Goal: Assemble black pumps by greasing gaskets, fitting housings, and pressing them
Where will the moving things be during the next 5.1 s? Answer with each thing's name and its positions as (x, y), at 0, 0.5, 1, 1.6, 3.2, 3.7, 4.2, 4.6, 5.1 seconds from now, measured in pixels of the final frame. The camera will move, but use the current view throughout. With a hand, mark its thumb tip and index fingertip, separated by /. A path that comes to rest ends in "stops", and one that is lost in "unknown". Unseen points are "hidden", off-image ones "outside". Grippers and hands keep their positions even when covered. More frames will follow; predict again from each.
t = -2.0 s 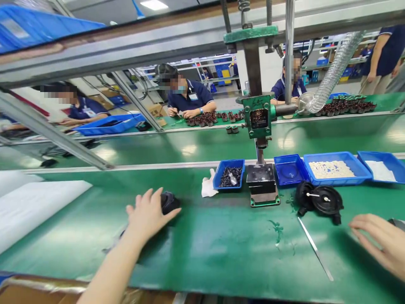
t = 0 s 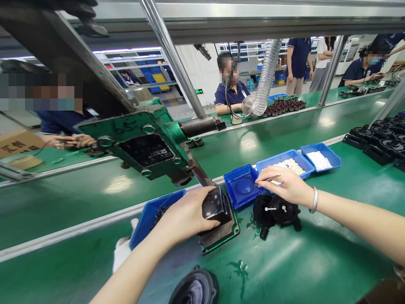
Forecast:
black pump base housing: (195, 289) (195, 289) (195, 289) (195, 289) hidden hidden (225, 286) (230, 285) (232, 286)
metal tweezers: (269, 182) (263, 182) (257, 183) (247, 183) (245, 179) (250, 173) (251, 174) (226, 277) (216, 294)
right hand: (261, 185)/(257, 187) (255, 185)/(254, 188) (250, 186)/(250, 189) (242, 189)/(242, 192) (240, 186)/(242, 190) (244, 180)/(247, 185) (246, 172)/(249, 179) (214, 290)/outside outside

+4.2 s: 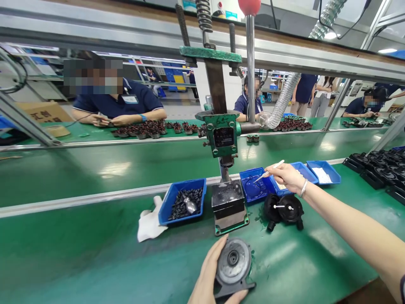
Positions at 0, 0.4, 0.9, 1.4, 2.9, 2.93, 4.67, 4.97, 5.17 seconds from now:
metal tweezers: (268, 171) (257, 230) (244, 247) (252, 229) (258, 258) (258, 259) (287, 266) stops
black rubber ring gasket: hidden (235, 250) (228, 268) (227, 261) (233, 260) (233, 260) hidden hidden hidden
black pump cover with white shaft: (290, 209) (290, 209) (290, 209) (290, 209) (290, 209) (290, 209) (300, 200) (286, 206) (281, 210)
left hand: (235, 281)/(226, 240) (238, 289)/(218, 242) (225, 300)/(226, 276) (220, 299)/(227, 285) (223, 293)/(229, 283) (223, 293)/(229, 283) unknown
right hand: (266, 168)/(265, 176) (251, 234)/(281, 253) (233, 260)/(244, 276) (243, 236)/(245, 250) (263, 261)/(259, 265) (263, 265)/(258, 269) (312, 185)/(294, 189) (288, 193)/(278, 191) (281, 197)/(269, 200)

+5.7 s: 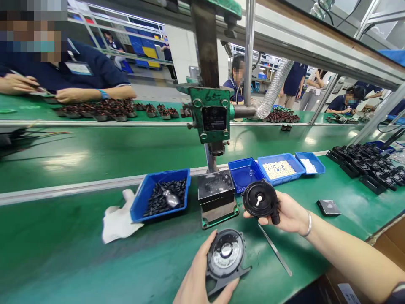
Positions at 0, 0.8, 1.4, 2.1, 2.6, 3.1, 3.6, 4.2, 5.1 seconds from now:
black pump base housing: (227, 255) (229, 267) (223, 271) (221, 275) (220, 278) stops
black pump cover with white shaft: (261, 200) (227, 239) (225, 257) (227, 258) (231, 257) stops
left hand: (225, 271)/(214, 234) (230, 285)/(215, 241) (233, 292)/(215, 242) (232, 296)/(215, 244) stops
right hand: (261, 189)/(248, 197) (223, 234)/(221, 230) (225, 264)/(217, 251) (227, 263)/(218, 252) (228, 265)/(219, 253) stops

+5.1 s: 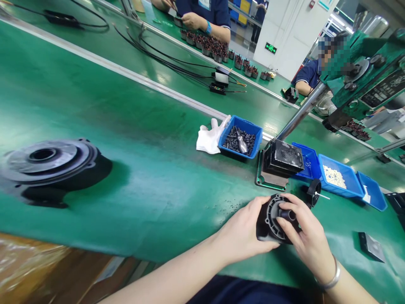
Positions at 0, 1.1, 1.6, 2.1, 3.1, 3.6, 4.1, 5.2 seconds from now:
black pump base housing: (269, 226) (284, 226) (304, 155) (304, 151) (303, 153) (303, 146) (302, 145) (285, 246)
black pump cover with white shaft: (282, 218) (288, 211) (310, 142) (310, 140) (308, 143) (309, 136) (308, 135) (290, 234)
left hand: (276, 246)/(273, 201) (281, 239)/(283, 200) (312, 166)/(300, 134) (312, 162)/(301, 133) (307, 162)/(299, 133) (309, 154)/(298, 128) (310, 153)/(298, 127) (282, 264)/(274, 207)
right hand: (281, 222)/(280, 209) (347, 202)/(340, 186) outside unknown

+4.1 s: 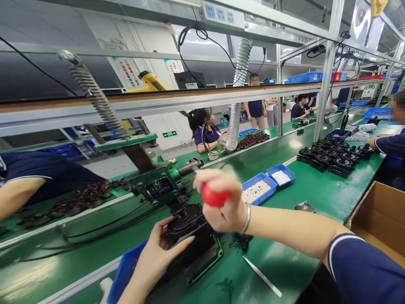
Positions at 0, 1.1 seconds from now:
black pump base housing: (187, 230) outside
black pump cover with white shaft: (185, 219) outside
press lever with red knob: (206, 181) (179, 150)
left hand: (191, 234)/(176, 219) outside
right hand: (201, 200)/(206, 185) outside

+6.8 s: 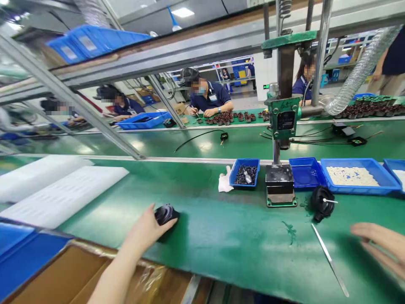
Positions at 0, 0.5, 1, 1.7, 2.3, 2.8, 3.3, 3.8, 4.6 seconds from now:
black pump base housing: (166, 218) (255, 227) (272, 230) stops
metal tweezers: (330, 259) (326, 263) (341, 168) (304, 173) (300, 172) (300, 171) (301, 169) (302, 170) (304, 166)
left hand: (173, 212)/(151, 203) (266, 229)/(258, 205) (270, 206)/(259, 185) (276, 185)/(261, 171) unknown

